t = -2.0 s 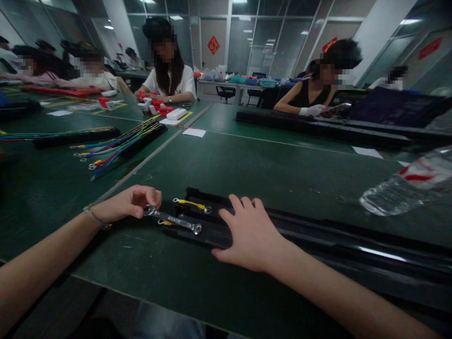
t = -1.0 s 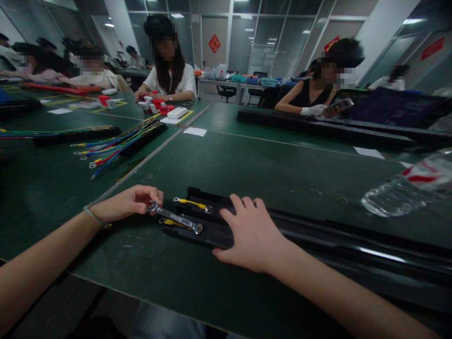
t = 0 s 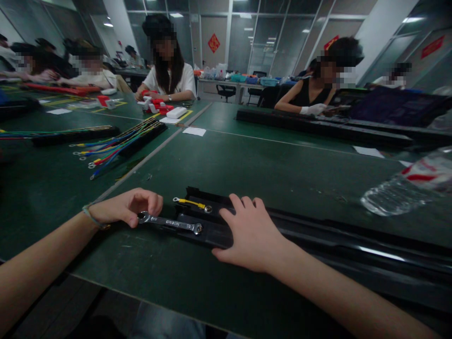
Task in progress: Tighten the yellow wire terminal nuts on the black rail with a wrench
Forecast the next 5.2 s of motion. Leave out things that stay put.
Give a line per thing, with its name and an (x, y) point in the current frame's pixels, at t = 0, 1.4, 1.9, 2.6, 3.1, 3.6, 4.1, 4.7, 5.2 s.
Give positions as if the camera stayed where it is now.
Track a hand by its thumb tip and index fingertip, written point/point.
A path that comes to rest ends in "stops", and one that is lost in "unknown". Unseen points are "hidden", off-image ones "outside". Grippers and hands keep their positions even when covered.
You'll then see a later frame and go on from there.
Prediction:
silver metal wrench: (170, 223) (177, 216) stops
left hand: (137, 225)/(148, 216) (152, 205)/(158, 202) stops

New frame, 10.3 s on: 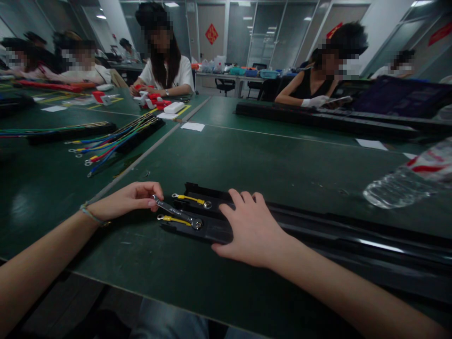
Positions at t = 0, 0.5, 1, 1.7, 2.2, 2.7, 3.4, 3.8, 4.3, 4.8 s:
silver metal wrench: (177, 212) (178, 210) (179, 209) (169, 219) (170, 218) (174, 211) stops
left hand: (157, 204)/(161, 201) (156, 201)/(166, 197) (156, 198)/(168, 191) (134, 222)/(149, 213) (137, 218)/(151, 212) (147, 201)/(156, 197) (150, 198)/(160, 193) stops

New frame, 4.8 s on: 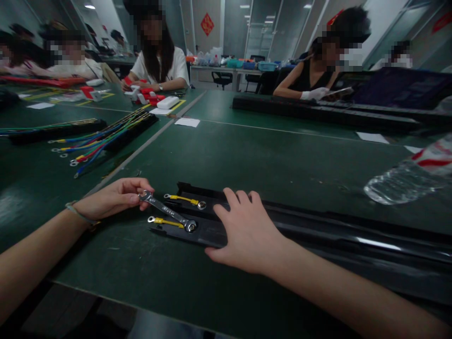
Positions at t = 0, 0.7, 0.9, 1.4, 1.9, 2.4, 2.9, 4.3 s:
silver metal wrench: (169, 211) (169, 211) (169, 210) (158, 222) (158, 223) (169, 211) stops
left hand: (140, 199)/(152, 192) (142, 197)/(153, 193) (141, 197)/(153, 192) (121, 223)/(133, 210) (117, 230)/(131, 215) (140, 198)/(150, 195) stops

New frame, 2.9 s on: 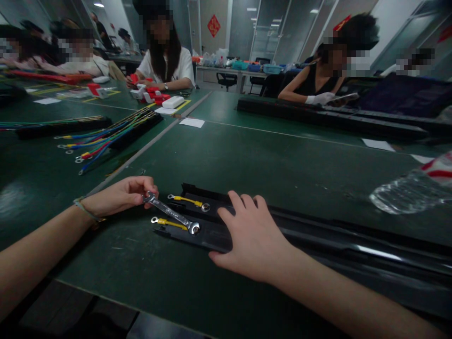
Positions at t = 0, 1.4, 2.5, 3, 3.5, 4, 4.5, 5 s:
silver metal wrench: (172, 213) (173, 213) (162, 225) (163, 224) (164, 222) (164, 222) (173, 212) (165, 221)
left hand: (143, 199)/(150, 195) (144, 199)/(152, 196) (124, 229)/(135, 214) (124, 228)/(136, 214) (129, 223)/(140, 212) (128, 223)/(140, 213) (146, 197)/(157, 194) (128, 223)/(141, 212)

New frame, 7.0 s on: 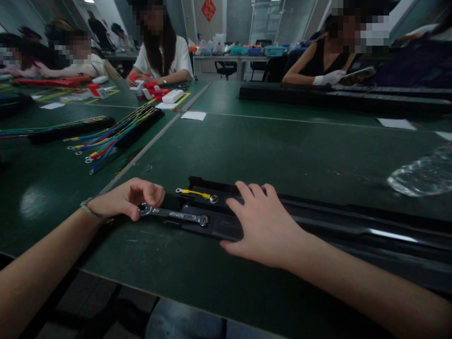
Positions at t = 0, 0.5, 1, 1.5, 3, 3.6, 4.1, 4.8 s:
silver metal wrench: (174, 215) (184, 204) (177, 211) (173, 219) (174, 216) (174, 214) (181, 206) (175, 214)
left hand: (140, 218)/(151, 206) (159, 193)/(167, 186) (144, 209)/(154, 201) (135, 227)/(145, 214) (138, 221)/(149, 209) (140, 218)/(150, 207) (154, 198)/(159, 194) (141, 215)/(151, 205)

